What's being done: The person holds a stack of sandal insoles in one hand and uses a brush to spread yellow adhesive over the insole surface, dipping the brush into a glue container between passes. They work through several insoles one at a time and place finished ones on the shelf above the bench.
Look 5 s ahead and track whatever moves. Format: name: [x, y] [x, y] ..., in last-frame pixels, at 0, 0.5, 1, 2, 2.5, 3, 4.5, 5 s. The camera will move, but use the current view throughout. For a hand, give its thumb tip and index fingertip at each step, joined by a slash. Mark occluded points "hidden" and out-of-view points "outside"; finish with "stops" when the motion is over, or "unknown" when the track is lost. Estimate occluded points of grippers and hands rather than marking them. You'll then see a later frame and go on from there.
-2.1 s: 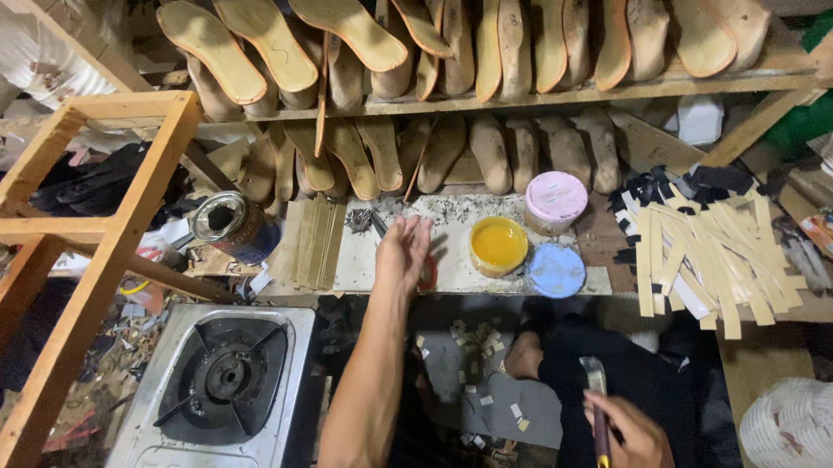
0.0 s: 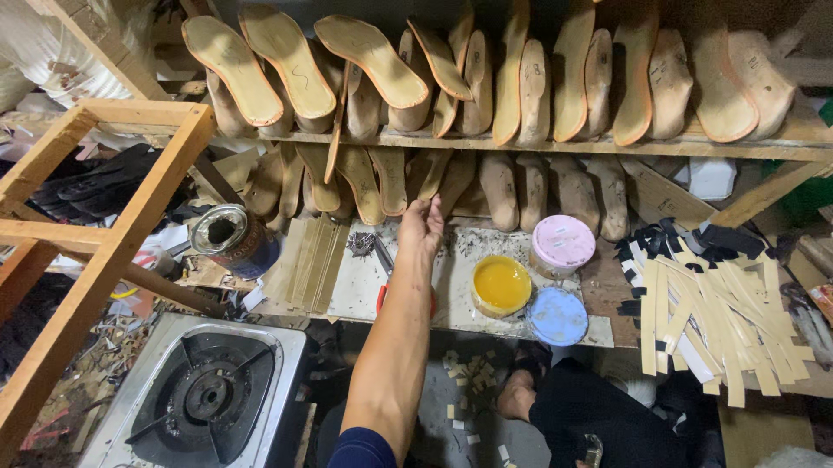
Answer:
glue brush with purple and yellow handle: hidden hidden hidden outside outside hidden [523, 280] [532, 321]
tan insole with orange edge: [428, 175] [436, 180] [420, 202] stops
tan insole with orange edge: hidden hidden hidden hidden hidden hidden outside [437, 465]
left hand: [427, 191]/[430, 186] [441, 208]/[433, 203] [437, 221]/[424, 216] [415, 308]/[417, 314] [425, 352]/[431, 361] outside outside/[415, 453] outside/[439, 435]

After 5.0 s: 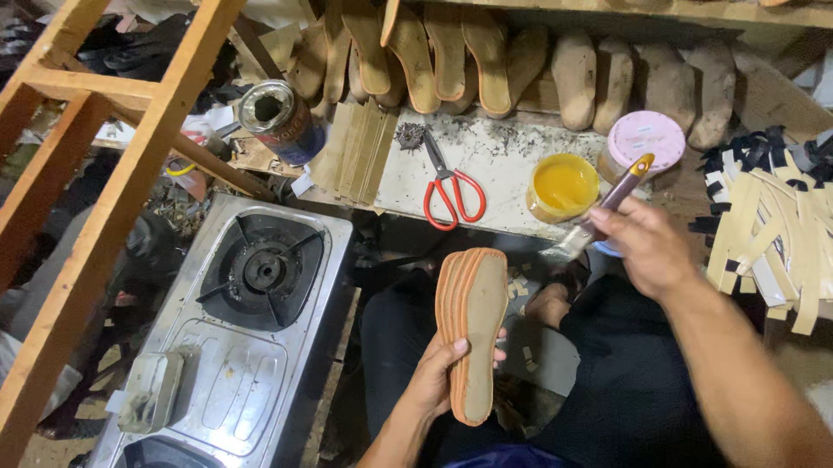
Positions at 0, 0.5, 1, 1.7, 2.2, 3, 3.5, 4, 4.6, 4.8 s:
glue brush with purple and yellow handle: [603, 211] [565, 262] [507, 346] [593, 173] [598, 213] [520, 363] [578, 253] [587, 258] [512, 369] [576, 303]
stack of orange-edged insoles: [469, 331] [492, 331] [454, 295] [433, 320] [454, 325] [458, 293] [482, 326] [487, 327] [436, 294] [409, 280]
tan insole with orange edge: [483, 334] [503, 334] [471, 294] [450, 321] [469, 327] [477, 294] [502, 330] [502, 330] [453, 295] [431, 277]
left hand: [464, 338]/[486, 312] [485, 340]/[509, 315] [451, 297]/[478, 282] [431, 324]/[457, 303] [447, 334]/[473, 317] [456, 304]/[477, 288] [481, 344]/[493, 312] [482, 343]/[497, 311] [438, 299]/[458, 283] [420, 291]/[433, 273]
right hand: [592, 216]/[582, 207] [534, 275]/[541, 262] [490, 367]/[492, 348] [573, 181]/[586, 172] [574, 232]/[575, 224] [506, 377]/[508, 361] [550, 255]/[559, 244] [555, 266]/[560, 255] [510, 390]/[505, 372] [551, 308]/[548, 290]

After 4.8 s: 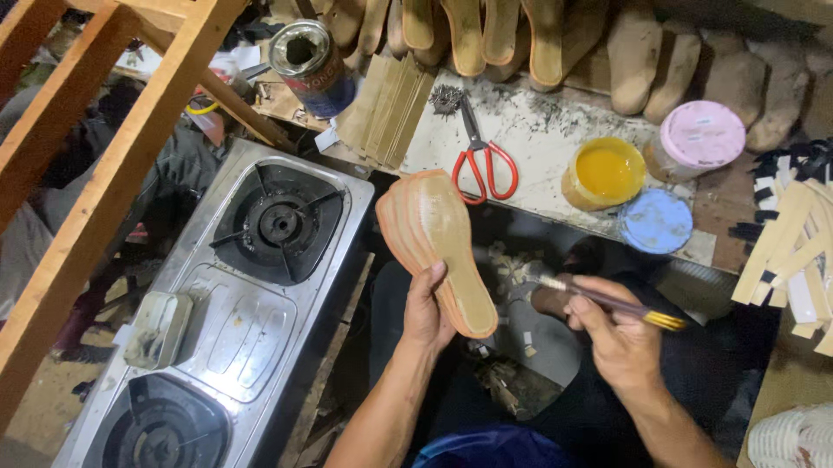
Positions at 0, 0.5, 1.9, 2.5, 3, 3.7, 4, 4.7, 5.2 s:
glue brush with purple and yellow handle: [601, 299] [537, 286] [615, 78] [637, 150] [631, 197] [527, 303] [509, 364] [645, 159] [613, 240]
stack of orange-edged insoles: [432, 254] [432, 257] [390, 262] [447, 290] [474, 296] [490, 287] [468, 274] [473, 300] [500, 303]
tan insole with orange edge: [449, 254] [465, 248] [610, 56] stops
tan insole with orange edge: hidden hidden [403, 263] [459, 296] [485, 301] [504, 290] [480, 277] [486, 306] [513, 311]
left hand: [439, 266]/[455, 250] [448, 268]/[446, 242] [391, 272]/[402, 245] [446, 288]/[459, 275] [465, 306]/[485, 281] [469, 287]/[505, 280] [458, 278]/[492, 270] [461, 305]/[492, 301] [485, 310]/[510, 293]
right hand: [575, 301]/[573, 281] [529, 314]/[540, 264] [621, 91]/[637, 56] [623, 161]/[628, 160] [628, 195]/[612, 192] [511, 321]/[514, 308] [502, 379]/[502, 360] [628, 170]/[641, 163] [594, 247]/[601, 235]

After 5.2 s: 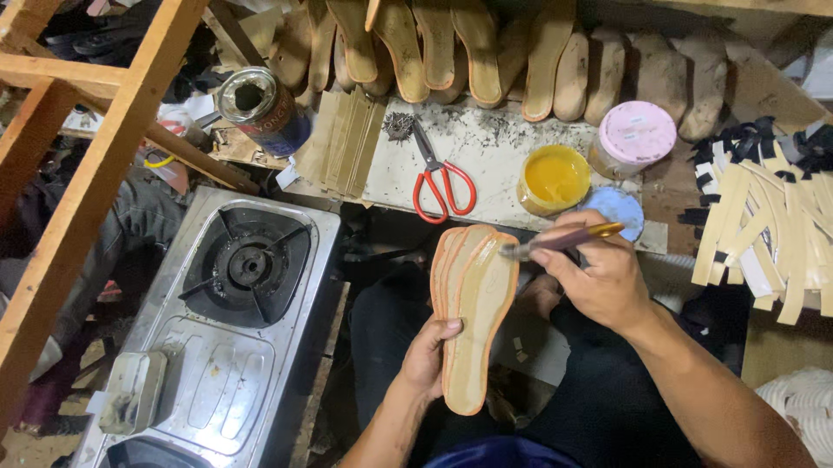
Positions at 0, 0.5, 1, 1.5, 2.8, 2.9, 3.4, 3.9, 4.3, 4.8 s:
glue brush with purple and yellow handle: [560, 241] [505, 336] [496, 328] [508, 381] [554, 322] [583, 299] [513, 299] [666, 123] [656, 49] [645, 100]
stack of orange-edged insoles: [469, 315] [465, 303] [455, 286] [441, 279] [434, 294] [418, 284] [408, 287] [365, 307] [369, 303] [376, 302]
tan insole with orange edge: [482, 321] [476, 307] [468, 289] [455, 280] [452, 295] [442, 286] [438, 270] [604, 70] [611, 46] [610, 45]
left hand: [454, 324]/[478, 302] [453, 312]/[473, 288] [446, 294]/[468, 277] [434, 282]/[456, 266] [431, 303]/[452, 283] [424, 301]/[434, 272] [419, 296]/[420, 267] [361, 312]/[373, 288] [363, 305]/[374, 282] [364, 303]/[379, 281]
right hand: [543, 250]/[548, 237] [497, 358]/[496, 343] [490, 346]/[486, 333] [495, 387]/[494, 367] [530, 338]/[528, 322] [555, 305]/[555, 283] [513, 331]/[513, 276] [656, 139]/[703, 83] [637, 75]/[681, 37] [627, 125]/[639, 95]

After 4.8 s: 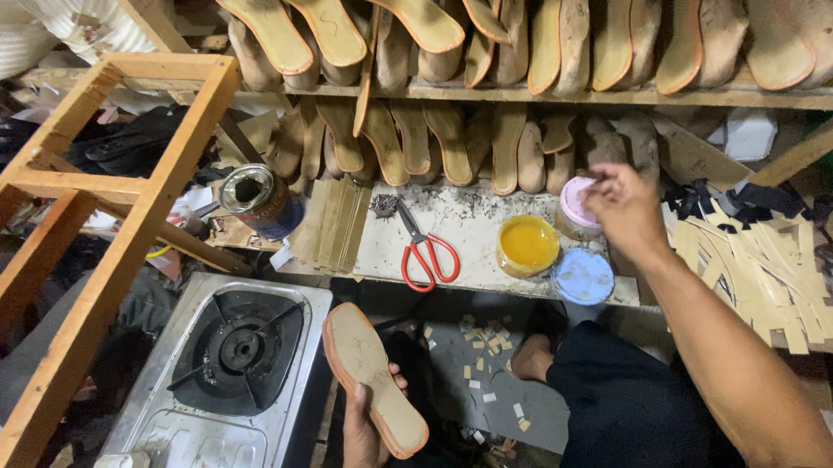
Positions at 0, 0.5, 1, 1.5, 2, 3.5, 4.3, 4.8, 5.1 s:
glue brush with purple and yellow handle: [596, 178] [557, 224] [559, 261] [514, 323] [484, 451] [589, 247] [538, 329] [543, 332] [520, 405]
stack of orange-edged insoles: [374, 380] [436, 396] [454, 399] [474, 397] [439, 368] [460, 384] [476, 377] [486, 367] [463, 347]
tan insole with orange edge: [377, 380] [444, 398] [461, 400] [482, 399] [446, 368] [468, 385] [486, 377] [497, 368] [471, 346]
left hand: [361, 383]/[376, 357] [420, 389]/[436, 369] [440, 401]/[455, 371] [461, 400]/[481, 374] [422, 365]/[455, 349] [445, 379]/[464, 360] [463, 371]/[486, 360] [474, 363]/[489, 340] [447, 346]/[473, 338]
right hand: [585, 199]/[590, 174] [546, 234]/[552, 231] [551, 266]/[540, 263] [497, 340]/[499, 330] outside/[477, 451] [569, 258]/[575, 255] [523, 349]/[523, 340] [527, 352]/[526, 340] [511, 426]/[509, 413]

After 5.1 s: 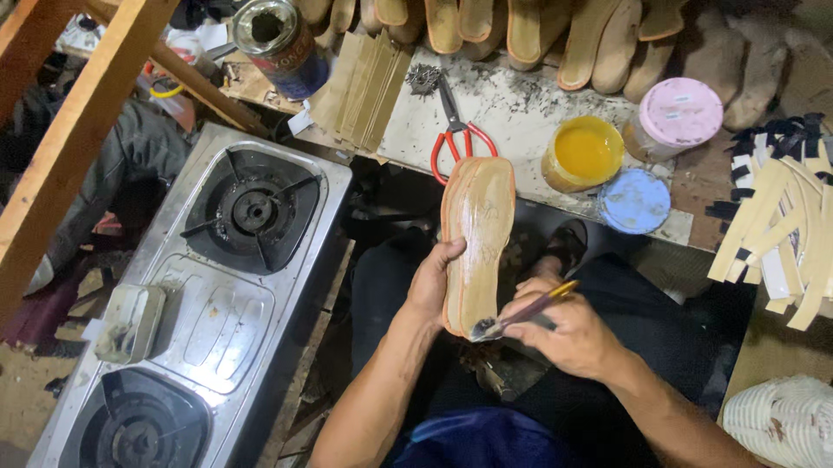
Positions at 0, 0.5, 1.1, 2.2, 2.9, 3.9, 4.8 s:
glue brush with purple and yellow handle: [523, 312] [544, 329] [609, 272] [609, 280] [557, 284] [775, 44] [655, 117]
stack of orange-edged insoles: [475, 247] [461, 224] [490, 267] [486, 273] [455, 243] [408, 260] [448, 278]
tan insole with orange edge: [484, 248] [471, 226] [501, 270] [499, 276] [488, 234] [731, 42] [738, 23]
left hand: [459, 242]/[488, 240] [446, 221]/[468, 207] [474, 267]/[496, 238] [474, 270]/[500, 252] [468, 245]/[462, 213] [390, 263]/[416, 246] [443, 271]/[456, 252]
right hand: [509, 329]/[510, 317] [516, 345]/[521, 328] [566, 270]/[579, 257] [575, 277]/[588, 261] [543, 315]/[565, 264] [752, 69]/[811, 26] [641, 131]/[645, 131]

